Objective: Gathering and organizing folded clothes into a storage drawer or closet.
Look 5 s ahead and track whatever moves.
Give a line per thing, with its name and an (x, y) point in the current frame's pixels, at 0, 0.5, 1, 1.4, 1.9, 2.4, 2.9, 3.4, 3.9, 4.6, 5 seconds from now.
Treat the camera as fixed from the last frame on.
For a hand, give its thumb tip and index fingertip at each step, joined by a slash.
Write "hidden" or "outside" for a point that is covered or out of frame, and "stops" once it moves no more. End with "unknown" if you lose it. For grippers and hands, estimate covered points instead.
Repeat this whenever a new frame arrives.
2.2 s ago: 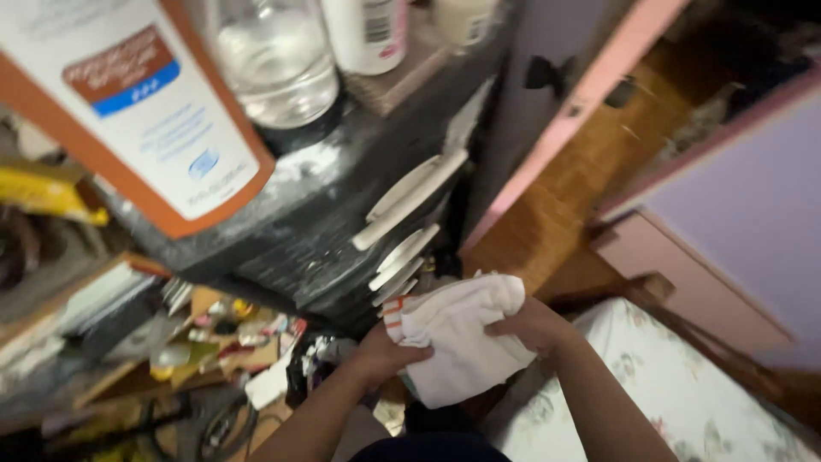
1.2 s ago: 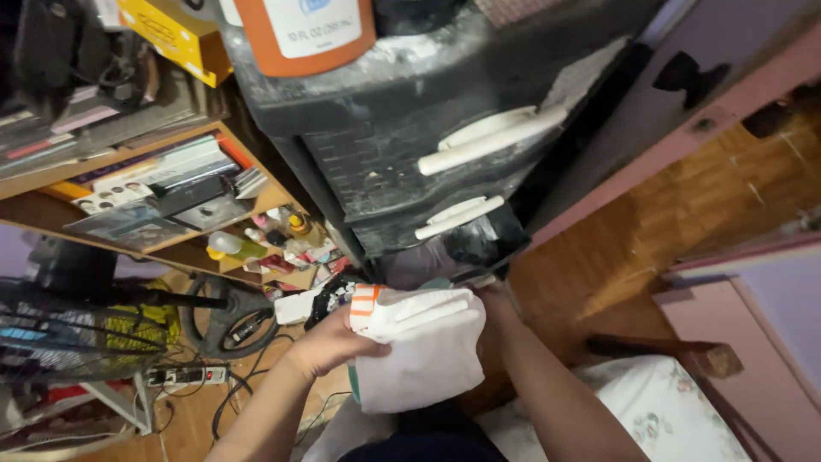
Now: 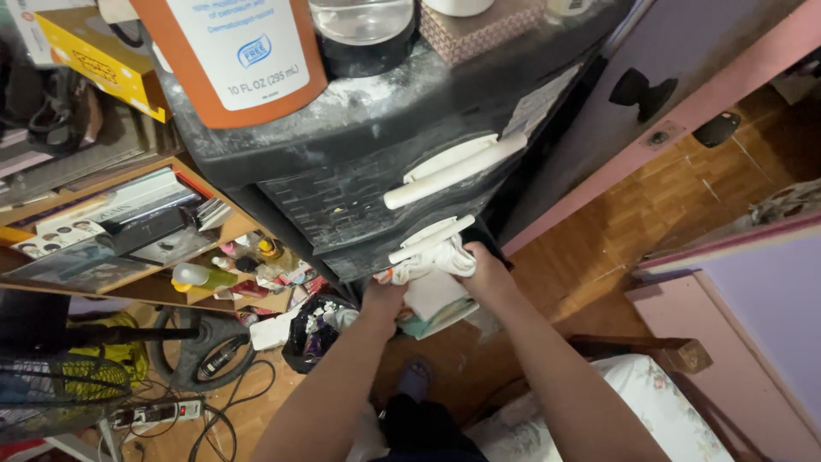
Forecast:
folded white clothes with orange-striped trim: (434, 285) (421, 268) (423, 269) (419, 271) (424, 260) hidden hidden hidden hidden hidden hidden
black plastic drawer with white handle: (446, 321) (446, 321) (446, 321) (446, 321) (439, 289) (416, 268) (414, 279) (414, 279) (414, 279) hidden hidden
left hand: (410, 279)/(403, 274) (403, 291)/(383, 267) (417, 291)/(402, 264) (411, 291)/(394, 259) (405, 314)/(411, 295) (379, 279)/(388, 263) (373, 289)/(379, 270) (244, 416)/(218, 381) outside outside outside
right hand: (450, 272)/(464, 248) (422, 285)/(408, 264) (429, 285)/(425, 251) (418, 293)/(425, 246) (471, 278)/(475, 267) (470, 228)/(448, 230) (459, 239)/(453, 231) (358, 381)/(362, 318) outside/(178, 426) outside outside

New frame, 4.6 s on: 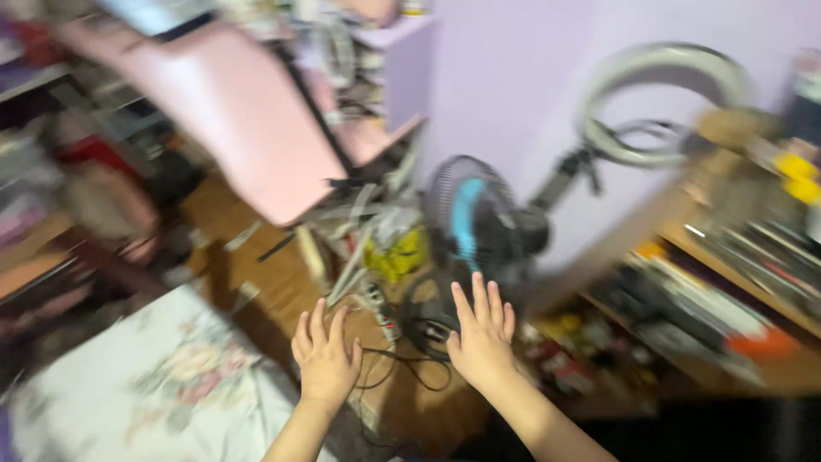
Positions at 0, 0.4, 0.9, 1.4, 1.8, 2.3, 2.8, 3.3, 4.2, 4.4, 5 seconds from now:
left hand: (357, 343)/(343, 309) (232, 461)/(192, 444) outside outside outside outside outside outside outside outside outside
right hand: (455, 338)/(457, 283) (337, 364)/(308, 318) (261, 459)/(206, 440) outside outside outside outside outside outside outside outside

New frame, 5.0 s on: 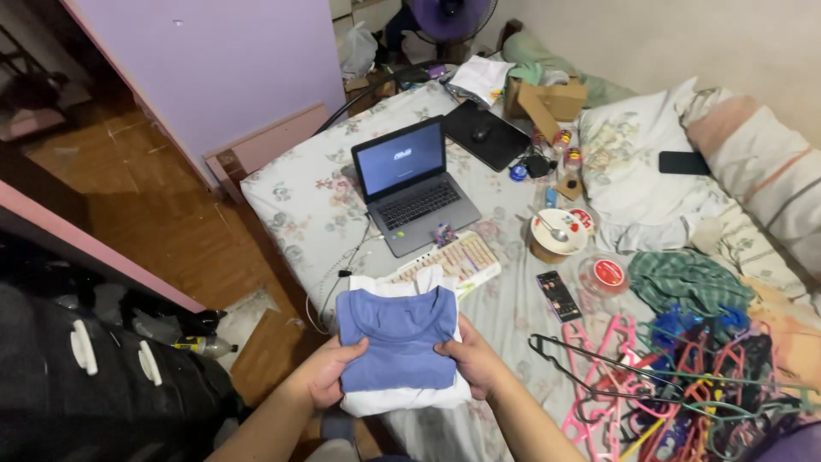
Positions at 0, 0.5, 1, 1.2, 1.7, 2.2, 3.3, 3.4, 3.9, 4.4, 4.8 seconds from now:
folded stack of blue and white tops: (399, 345) (322, 290) (308, 279) (316, 278) (291, 239) (241, 170) (239, 96) (240, 87) (254, 61) (249, 27) (252, 17)
left hand: (367, 340)/(380, 328) (282, 283)/(289, 271) (273, 275)/(279, 265) (283, 277)/(287, 269) (255, 234)/(259, 228) (203, 156)/(215, 157) (204, 69)/(212, 70) (206, 56)/(214, 59) (229, 33)/(239, 45) outside outside
right hand: (437, 349)/(429, 307) (332, 280)/(326, 251) (320, 261)/(311, 243) (329, 255)/(318, 243) (292, 214)/(284, 203) (238, 147)/(235, 138) (235, 66)/(237, 62) (237, 58)/(240, 55) (245, 31)/(255, 29) (237, 3)/(252, 1) outside

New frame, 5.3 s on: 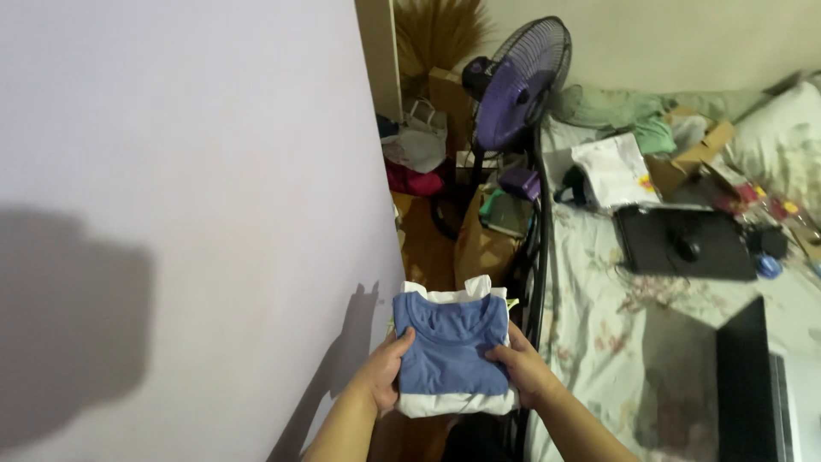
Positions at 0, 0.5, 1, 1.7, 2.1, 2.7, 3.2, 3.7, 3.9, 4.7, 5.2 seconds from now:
folded stack of blue and white tops: (452, 349) (467, 256) (458, 230) (482, 181) (519, 119) (512, 92) (508, 70) (496, 13) (482, 9) (437, 22) (393, 24)
left hand: (412, 324)/(422, 317) (430, 241)/(437, 244) (423, 206)/(432, 213) (448, 155)/(458, 164) (486, 96)/(493, 103) (476, 75)/(493, 90) (474, 50)/(487, 63) outside/(485, 5) outside outside/(414, 5) outside/(361, 19)
right hand: (489, 353)/(483, 316) (502, 256)/(492, 226) (490, 232)/(486, 203) (514, 186)/(509, 162) (553, 121)/(544, 103) (545, 87)/(533, 72) (541, 61)/(530, 48) (527, 16)/(531, 1) (508, 16)/(514, 5) (462, 29)/(464, 18) (419, 15)/(408, 7)

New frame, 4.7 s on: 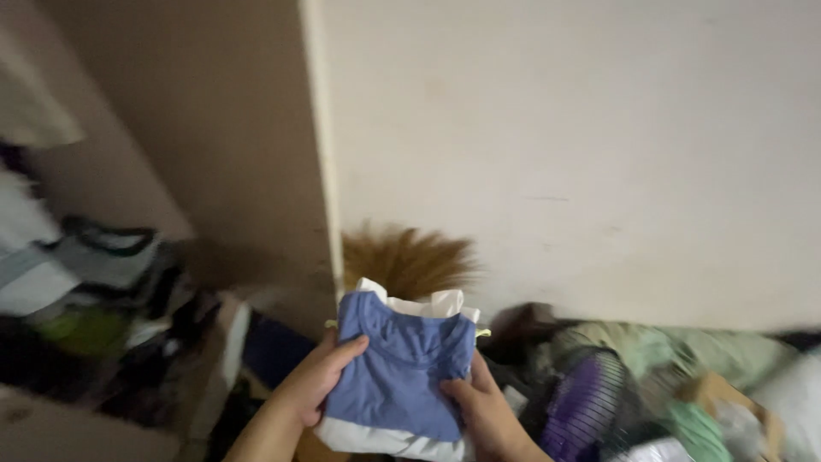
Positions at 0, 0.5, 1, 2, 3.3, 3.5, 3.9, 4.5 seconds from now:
folded stack of blue and white tops: (402, 372) outside outside outside outside outside outside (56, 428)
left hand: (364, 336)/(362, 323) (257, 411)/(255, 396) (229, 438)/(235, 418) (241, 448)/(233, 432) (217, 454)/(257, 445) (193, 461)/(197, 447) outside/(150, 452) (79, 419)/(95, 423)
right hand: (446, 389)/(449, 341) (363, 426)/(345, 380) (339, 434)/(318, 391) (353, 431)/(334, 393) (322, 442)/(303, 404) (306, 454)/(292, 404) (270, 444)/(258, 456) (164, 403)/(158, 393)

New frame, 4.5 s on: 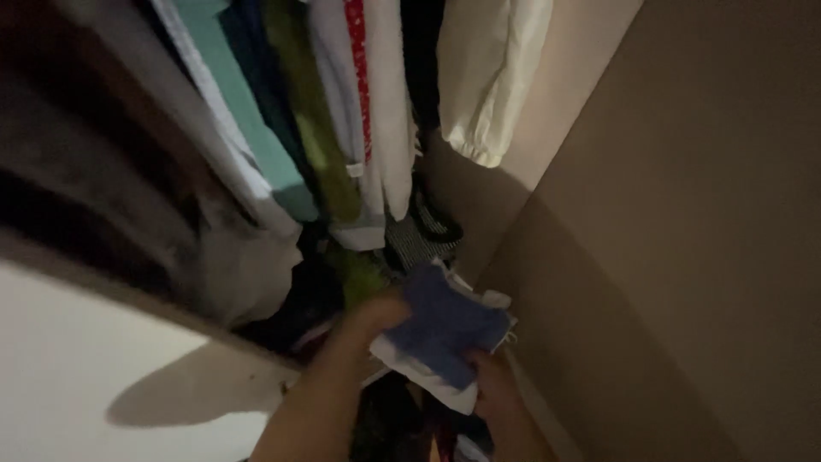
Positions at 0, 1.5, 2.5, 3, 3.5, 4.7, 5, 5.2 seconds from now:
folded stack of blue and white tops: (443, 331) (459, 228) (459, 228) (459, 228) hidden hidden hidden hidden
cream wardrobe door: (680, 257) (680, 257) (702, 193) (583, 183) (486, 183) (465, 193) (476, 182) (476, 182)
left hand: (409, 313)/(409, 321) (447, 361)/(452, 315) (556, 405)/(567, 348) (539, 405)/(518, 338) (463, 395)/(461, 342) (410, 350)/(409, 297) (451, 373)/(445, 316) (485, 392)/(476, 335)
right hand: (465, 352)/(458, 338) (475, 415)/(486, 375) (671, 379)/(680, 362) (542, 374)/(538, 347) (439, 358)/(442, 350) (441, 364)/(448, 337) outside/(599, 424) outside

